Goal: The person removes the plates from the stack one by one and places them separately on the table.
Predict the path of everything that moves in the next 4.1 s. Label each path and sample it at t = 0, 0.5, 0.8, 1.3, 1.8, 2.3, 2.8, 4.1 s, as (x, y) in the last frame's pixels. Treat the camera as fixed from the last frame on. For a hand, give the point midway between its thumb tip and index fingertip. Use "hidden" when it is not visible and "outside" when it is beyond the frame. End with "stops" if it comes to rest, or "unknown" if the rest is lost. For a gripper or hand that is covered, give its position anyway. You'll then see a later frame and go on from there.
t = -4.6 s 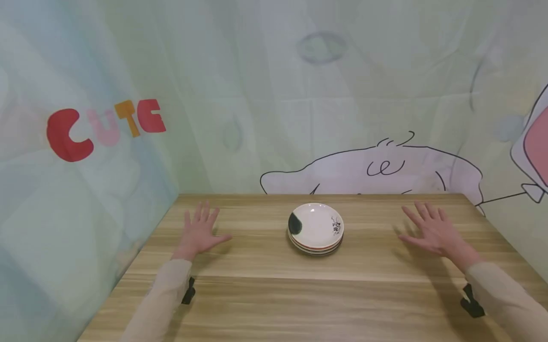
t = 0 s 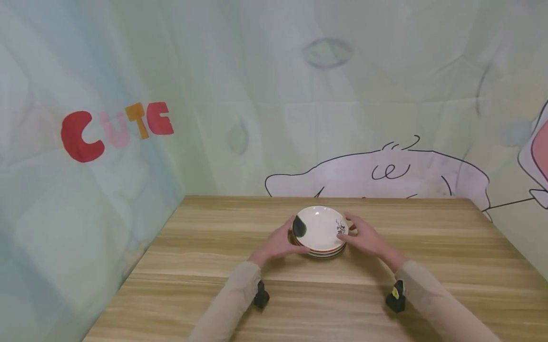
white plate with dark green patch: (320, 228) (320, 228) (321, 228) (322, 228) (326, 228) (331, 230) (337, 228) (367, 222)
right hand: (330, 222) (330, 225) (330, 225) (331, 224) (336, 222) (341, 222) (347, 222) (378, 218)

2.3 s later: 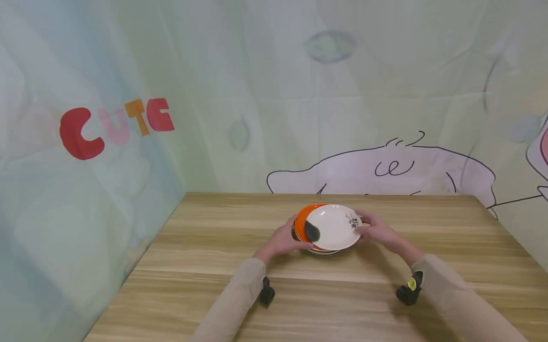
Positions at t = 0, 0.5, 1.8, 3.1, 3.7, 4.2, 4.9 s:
white plate with dark green patch: (333, 227) (340, 226) (370, 219) (384, 227) (382, 230) stops
right hand: (344, 220) (350, 219) (381, 216) (395, 227) (393, 231) (392, 235) (392, 236)

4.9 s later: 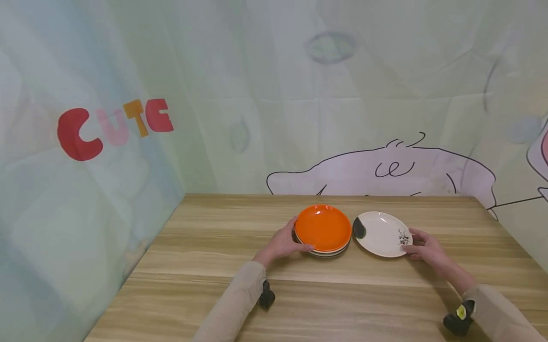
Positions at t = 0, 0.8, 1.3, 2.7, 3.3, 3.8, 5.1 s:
right hand: (393, 238) (396, 235) (384, 228) (338, 223) (333, 224) (334, 225) (339, 223)

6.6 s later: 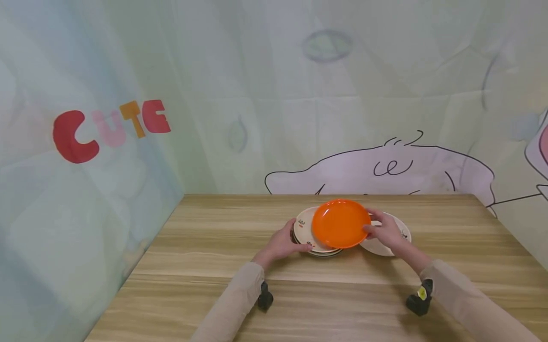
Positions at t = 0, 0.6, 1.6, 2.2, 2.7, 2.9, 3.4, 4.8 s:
orange plate: (342, 223) (357, 221) (392, 221) (411, 223) (426, 225) (428, 227) (440, 230) (445, 236)
right hand: (353, 216) (369, 216) (404, 219) (423, 222) (439, 226) (442, 229) (455, 235) (461, 246)

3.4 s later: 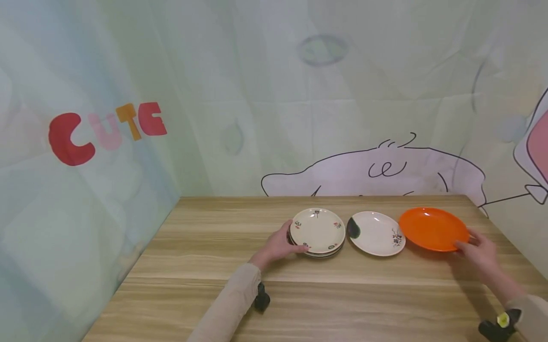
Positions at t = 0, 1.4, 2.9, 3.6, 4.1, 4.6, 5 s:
right hand: (448, 235) (454, 246) (446, 231) (381, 225) (352, 231) (339, 231) (332, 230)

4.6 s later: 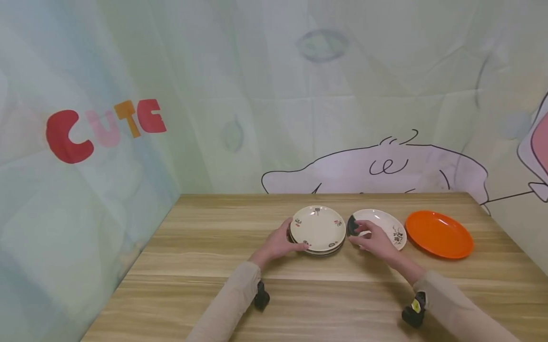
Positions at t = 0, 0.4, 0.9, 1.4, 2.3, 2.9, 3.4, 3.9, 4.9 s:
cream plate with small flower motifs: (318, 228) (318, 228) (317, 229) (318, 228) (324, 229) (328, 231) (332, 230) (338, 228) (370, 245)
right hand: (340, 228) (332, 228) (329, 227) (329, 227) (336, 224) (341, 225) (344, 225) (351, 222) (384, 238)

